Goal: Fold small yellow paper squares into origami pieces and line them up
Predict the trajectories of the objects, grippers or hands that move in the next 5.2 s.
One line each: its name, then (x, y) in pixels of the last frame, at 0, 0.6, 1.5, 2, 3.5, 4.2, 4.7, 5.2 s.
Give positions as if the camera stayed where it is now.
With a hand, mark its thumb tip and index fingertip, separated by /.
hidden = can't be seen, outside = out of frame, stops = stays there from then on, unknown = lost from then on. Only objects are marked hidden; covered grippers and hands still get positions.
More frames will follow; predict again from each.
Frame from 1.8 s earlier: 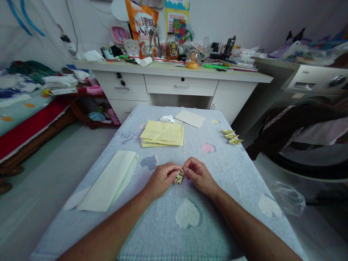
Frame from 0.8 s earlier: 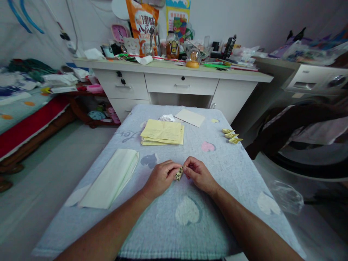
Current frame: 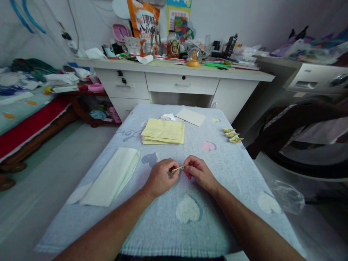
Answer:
left hand: (176, 171)/(178, 173) (176, 174)/(179, 175) (178, 169)/(178, 171) (183, 171)/(179, 172) (186, 174)/(182, 168) (183, 174)/(179, 165) (182, 167)/(178, 163) (181, 170)/(177, 160)

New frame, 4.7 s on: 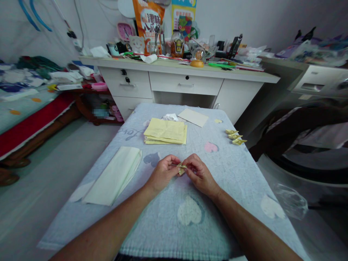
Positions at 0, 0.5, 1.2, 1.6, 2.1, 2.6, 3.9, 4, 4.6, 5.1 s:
left hand: (184, 168)/(181, 164) (183, 171)/(179, 160) (184, 169)/(182, 170) (183, 169)/(183, 170) (180, 171)/(182, 169) (181, 175)/(183, 175) (179, 173)/(180, 176) (179, 173)/(180, 177) (178, 172)/(178, 175) (178, 169)/(178, 173)
right hand: (185, 169)/(182, 168) (186, 171)/(183, 167) (184, 168)/(184, 174) (184, 168)/(185, 174) (183, 170)/(186, 175) (186, 173)/(186, 171) (183, 175)/(182, 175) (185, 176)/(184, 172) (185, 171)/(184, 174) (183, 170)/(185, 173)

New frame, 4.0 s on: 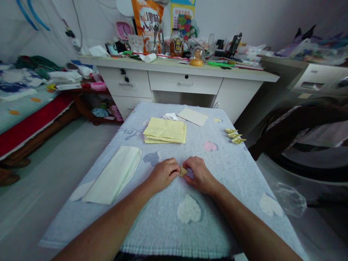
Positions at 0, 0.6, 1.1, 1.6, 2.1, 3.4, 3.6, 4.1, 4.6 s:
left hand: (179, 172)/(180, 176) (178, 171)/(178, 174) (177, 168)/(177, 172) (175, 168)/(174, 170) (178, 169)/(176, 168) (179, 170)/(181, 167) (179, 169)/(180, 170) (182, 169)/(181, 168) (180, 165)/(179, 167)
right hand: (184, 175)/(183, 171) (185, 170)/(184, 172) (182, 169)/(184, 172) (181, 168)/(185, 170) (181, 168)/(185, 168) (181, 170)/(184, 167) (181, 170)/(183, 167) (181, 167)/(184, 173) (183, 167)/(186, 173)

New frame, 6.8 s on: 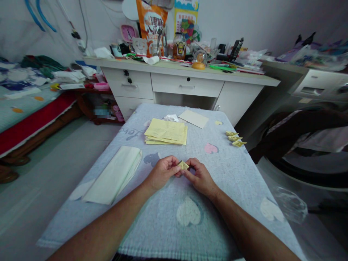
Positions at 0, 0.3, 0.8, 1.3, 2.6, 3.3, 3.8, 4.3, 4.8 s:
small folded yellow paper with black print: (183, 166) (184, 167) (182, 166) (181, 171) stops
left hand: (183, 167)/(178, 168) (183, 169)/(179, 168) (181, 166)/(181, 168) (178, 170)/(182, 172) (178, 177)/(177, 179) (178, 174)/(177, 178) (178, 175)/(176, 178) (178, 172)/(176, 177) (176, 172)/(176, 174)

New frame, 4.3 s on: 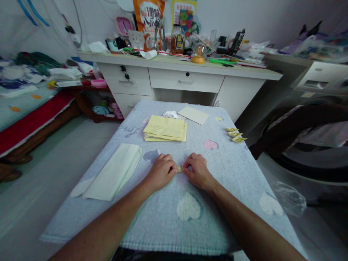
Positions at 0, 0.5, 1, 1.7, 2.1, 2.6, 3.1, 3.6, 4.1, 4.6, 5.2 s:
left hand: (177, 169)/(176, 174) (176, 169)/(176, 170) (180, 169)/(179, 165) (182, 170)/(180, 170) (182, 167)/(178, 167) (182, 167)/(178, 167) (182, 168)/(181, 167) (182, 167)/(180, 165) (179, 163)/(179, 164) (181, 164)/(179, 168) (181, 163)/(179, 164)

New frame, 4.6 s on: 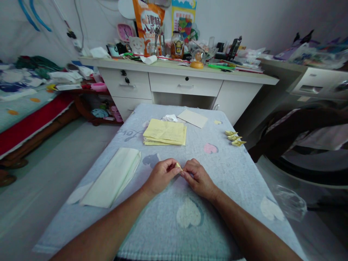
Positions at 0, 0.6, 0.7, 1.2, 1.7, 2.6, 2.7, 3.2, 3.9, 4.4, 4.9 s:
small folded yellow paper with black print: (179, 167) (179, 167) (179, 168) (180, 172) (180, 175) (181, 168) (181, 168) (182, 168) (183, 168) (181, 166) (184, 167)
left hand: (181, 168)/(179, 172) (181, 167)/(179, 168) (180, 167)/(178, 170) (180, 168)/(179, 170) (180, 170)/(177, 172) (181, 169)/(179, 165) (181, 170)/(179, 166) (181, 171)/(180, 167) (175, 166)/(179, 167) (174, 161)/(178, 164) (176, 163)/(179, 166)
right hand: (181, 172)/(184, 179) (182, 172)/(185, 179) (181, 172)/(184, 179) (181, 171)/(183, 178) (181, 172)/(183, 179) (184, 171)/(185, 170) (183, 172)/(184, 170) (182, 172)/(185, 171) (190, 169)/(189, 168) (190, 164)/(189, 168) (185, 168)/(185, 168)

